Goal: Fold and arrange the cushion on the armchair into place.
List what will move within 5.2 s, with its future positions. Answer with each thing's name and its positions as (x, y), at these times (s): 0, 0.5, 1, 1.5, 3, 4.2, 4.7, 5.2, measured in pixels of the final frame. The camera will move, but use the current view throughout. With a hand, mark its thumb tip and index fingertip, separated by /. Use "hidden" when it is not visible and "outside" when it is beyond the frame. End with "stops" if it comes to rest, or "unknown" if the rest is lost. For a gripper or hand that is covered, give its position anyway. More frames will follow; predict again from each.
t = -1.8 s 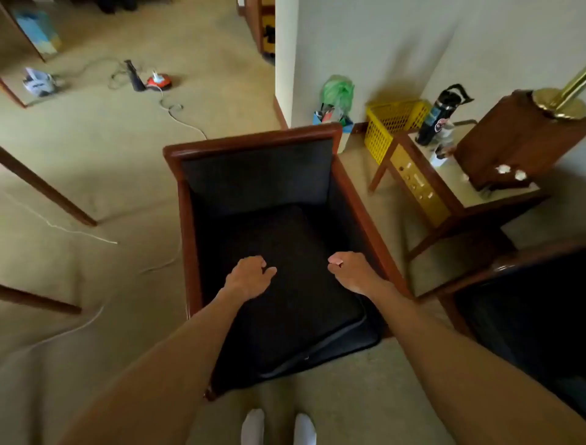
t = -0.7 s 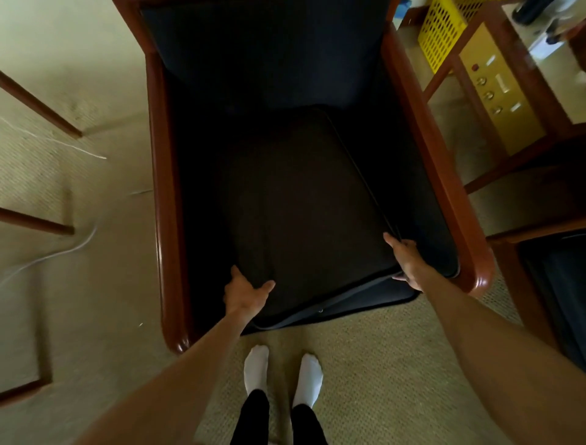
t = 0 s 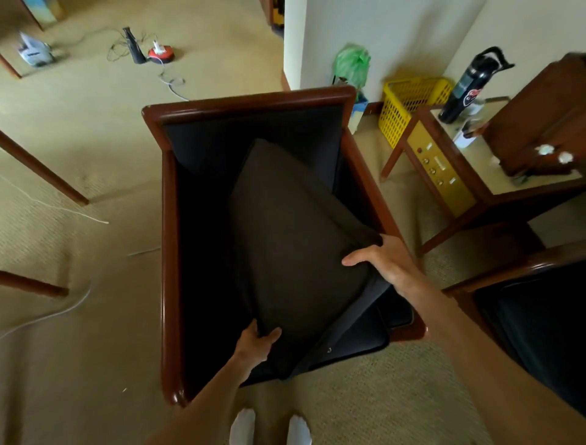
dark rectangular cushion: (300, 255) (276, 269) (261, 256) (280, 224) (284, 221) (279, 188) (277, 185) (268, 154)
left hand: (280, 327)/(263, 315) (244, 251)/(250, 187) (241, 259)/(278, 216) (258, 250)/(259, 199) (259, 254)/(252, 209) (229, 221)/(232, 173) (232, 213)/(236, 168) (235, 168)/(231, 114)
right hand: (342, 262)/(352, 247) (298, 327)/(339, 291) (292, 318)/(323, 270) (346, 254)/(335, 194) (377, 217)/(351, 175) (333, 195)/(323, 161) (328, 189)/(323, 156) (309, 158)/(305, 114)

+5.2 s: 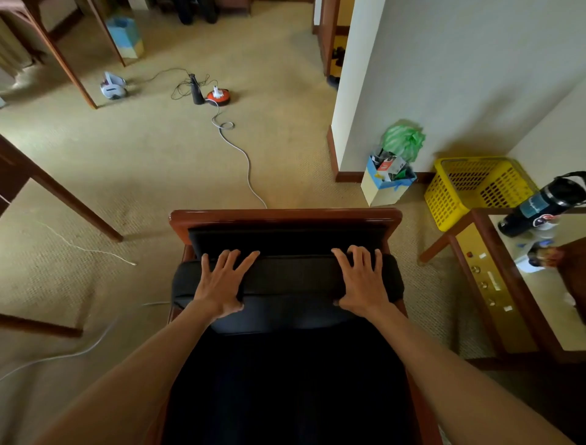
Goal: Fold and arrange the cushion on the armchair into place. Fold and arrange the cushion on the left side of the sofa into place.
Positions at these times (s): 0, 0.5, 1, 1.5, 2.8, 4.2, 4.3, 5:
dark rectangular cushion: (287, 295) (286, 284) (287, 281) (288, 280) outside hidden hidden hidden
left hand: (248, 304)/(254, 245) (232, 289)/(240, 235) (230, 285)/(240, 230) (242, 280)/(246, 232) unknown
right hand: (333, 303)/(336, 250) (327, 286)/(338, 235) (329, 280)/(340, 234) (328, 270)/(338, 232) unknown

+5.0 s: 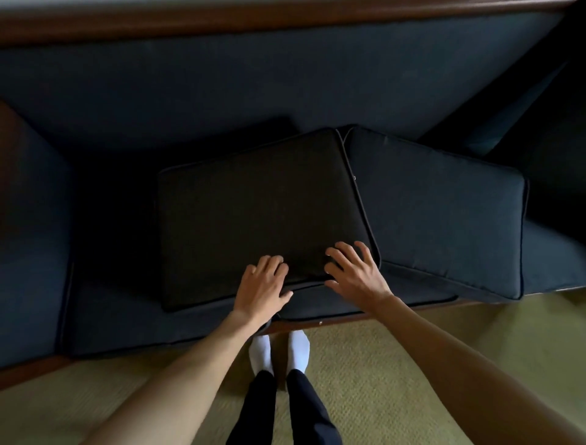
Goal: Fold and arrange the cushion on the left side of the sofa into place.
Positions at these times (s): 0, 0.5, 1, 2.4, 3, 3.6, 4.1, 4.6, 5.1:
dark rectangular cushion: (264, 220) (259, 215) (178, 180) (88, 165) (77, 161) (62, 128) (71, 107) (67, 101) (74, 93)
left hand: (288, 297)/(281, 276) (254, 294)/(251, 284) (200, 233)/(178, 175) (101, 191)/(107, 132) (24, 212)/(24, 137) (24, 169)/(18, 95) (33, 128)/(23, 47) (24, 118)/(17, 41) (35, 96)/(16, 19)
right hand: (334, 286)/(334, 270) (333, 276)/(333, 264) (257, 158)/(274, 153) (212, 191)/(221, 129) (175, 200)/(174, 136) (158, 159)/(147, 91) (158, 117)/(145, 33) (155, 108)/(141, 34) (159, 88)/(147, 13)

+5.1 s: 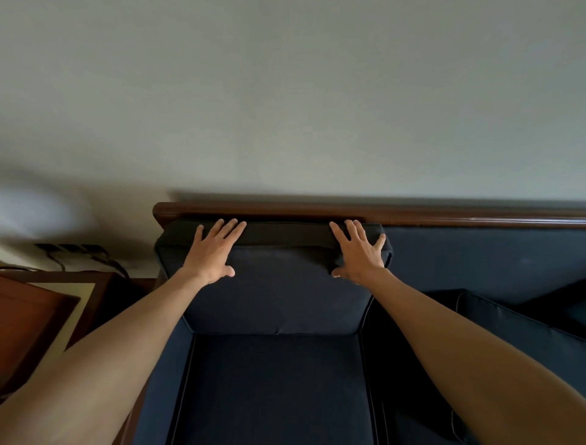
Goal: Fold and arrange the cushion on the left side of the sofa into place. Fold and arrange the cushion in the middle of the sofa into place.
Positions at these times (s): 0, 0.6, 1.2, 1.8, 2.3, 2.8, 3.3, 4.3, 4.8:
dark rectangular cushion: (275, 280) (270, 276) (248, 267) stops
dark rectangular cushion: (526, 339) (526, 339) (526, 339) (526, 339) (553, 399) (569, 409) outside (558, 319) (508, 371)
left hand: (234, 271)/(242, 219) (244, 273)/(242, 221) outside outside (525, 423)/(473, 377) (543, 433)/(473, 382) outside outside outside
right hand: (332, 273)/(336, 220) (335, 268)/(342, 220) outside outside outside outside outside outside outside

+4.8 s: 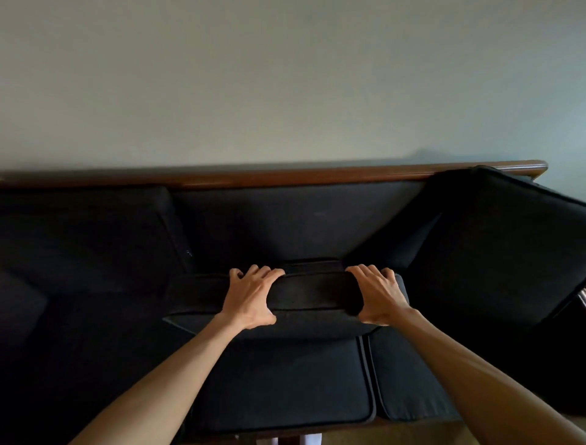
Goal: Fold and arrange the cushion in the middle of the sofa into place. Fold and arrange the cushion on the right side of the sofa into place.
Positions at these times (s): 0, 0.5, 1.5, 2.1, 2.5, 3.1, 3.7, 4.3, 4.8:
dark rectangular cushion: (288, 303) (285, 285) (266, 238) (264, 234) (280, 233) stops
dark rectangular cushion: (499, 261) (499, 261) (499, 261) (499, 261) (499, 261) (499, 261) (497, 262) (506, 266) (488, 274)
left hand: (274, 319)/(282, 272) (242, 286)/(250, 239) (227, 226)/(236, 183) (228, 220)/(227, 181) (345, 170)/(338, 156) outside (571, 220)/(582, 188) outside outside
right hand: (354, 316)/(346, 269) (329, 285)/(329, 242) (303, 222)/(306, 182) (307, 217)/(307, 180) (384, 182)/(379, 168) outside outside outside outside

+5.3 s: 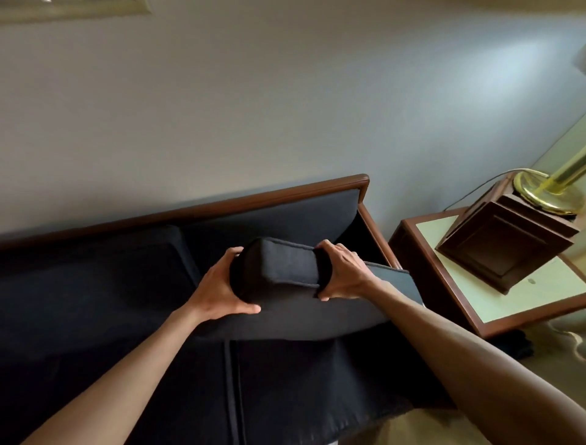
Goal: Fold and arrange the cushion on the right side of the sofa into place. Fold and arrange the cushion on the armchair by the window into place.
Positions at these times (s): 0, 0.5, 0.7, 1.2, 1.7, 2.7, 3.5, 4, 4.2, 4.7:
dark rectangular cushion: (311, 294) (283, 318) (279, 319) (299, 277) (297, 264) (288, 242) (300, 243) (300, 243) hidden hidden
left hand: (265, 310)/(253, 252) (200, 351)/(204, 298) (223, 352)/(220, 292) (256, 296)/(253, 254) (259, 282)/(257, 243) (251, 247)/(246, 214) (314, 153)/(304, 156) outside unknown
right hand: (318, 299)/(319, 254) (316, 328)/(306, 274) (323, 328)/(314, 276) (345, 282)/(337, 242) (341, 267)/(332, 231) (327, 229)/(318, 201) (357, 159)/(350, 156) outside unknown

